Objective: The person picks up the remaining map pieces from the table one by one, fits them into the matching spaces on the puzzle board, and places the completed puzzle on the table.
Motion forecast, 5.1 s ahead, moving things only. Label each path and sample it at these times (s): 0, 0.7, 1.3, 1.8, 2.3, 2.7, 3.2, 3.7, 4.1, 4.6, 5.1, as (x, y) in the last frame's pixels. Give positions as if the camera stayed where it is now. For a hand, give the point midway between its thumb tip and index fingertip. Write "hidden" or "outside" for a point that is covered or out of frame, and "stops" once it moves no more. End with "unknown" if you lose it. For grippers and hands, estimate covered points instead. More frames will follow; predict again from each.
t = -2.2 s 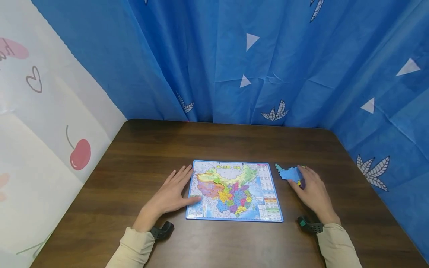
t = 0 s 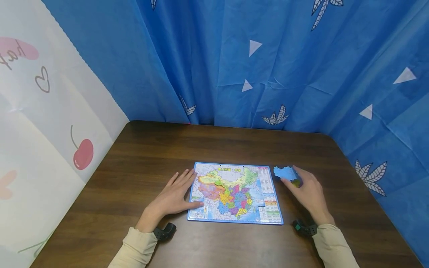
light blue map piece: (285, 173) (278, 167) (269, 165) (260, 162) (250, 163) (244, 164) (237, 163) (230, 164) (224, 167) (217, 169) (213, 170)
right hand: (291, 174) (282, 168) (273, 166) (263, 163) (253, 164) (246, 164) (239, 163) (231, 164) (225, 166) (218, 168) (214, 170)

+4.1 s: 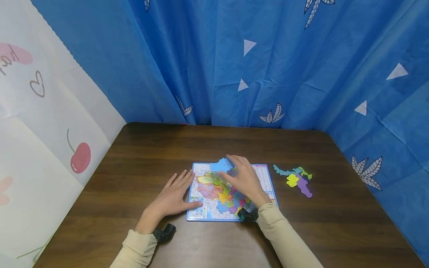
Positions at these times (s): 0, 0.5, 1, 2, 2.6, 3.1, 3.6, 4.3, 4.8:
light blue map piece: (222, 166) (215, 168) (211, 170) (207, 174) (206, 176) stops
right hand: (222, 166) (216, 168) (212, 170) (207, 173) (206, 175) (205, 177) stops

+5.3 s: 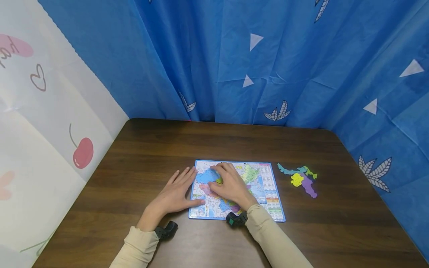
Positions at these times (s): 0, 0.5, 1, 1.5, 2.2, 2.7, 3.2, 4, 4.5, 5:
right hand: (209, 177) (216, 175) (217, 177) (217, 179) (220, 178) (234, 176) (246, 175) (268, 171) (282, 168) (289, 171)

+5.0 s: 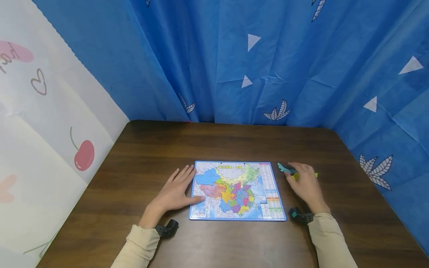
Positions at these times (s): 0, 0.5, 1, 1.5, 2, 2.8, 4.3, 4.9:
long teal map piece: (290, 171) (289, 172) (288, 171) (286, 170) (281, 168) (274, 165) (250, 167) (244, 170)
right hand: (289, 170) (288, 172) (288, 171) (284, 170) (280, 169) (273, 167) (250, 168) (242, 172)

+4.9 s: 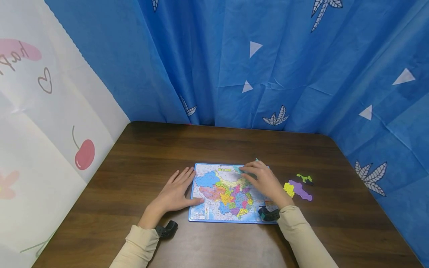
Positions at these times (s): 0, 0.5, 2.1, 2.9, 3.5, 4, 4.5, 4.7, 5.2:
long teal map piece: (247, 171) (241, 175) (233, 182) stops
right hand: (241, 174) (237, 177) (229, 187) (229, 189) (227, 189) (228, 188) (232, 186) (235, 184) (243, 179)

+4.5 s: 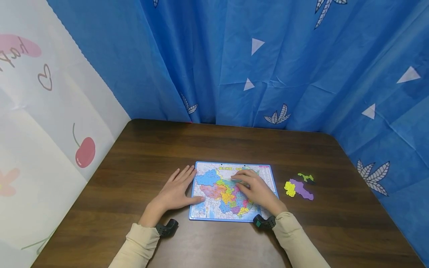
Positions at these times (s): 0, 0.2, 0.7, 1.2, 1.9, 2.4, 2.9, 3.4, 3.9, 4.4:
right hand: (233, 185) (236, 183) (243, 178) (249, 177) (252, 179) (256, 178) (261, 178) stops

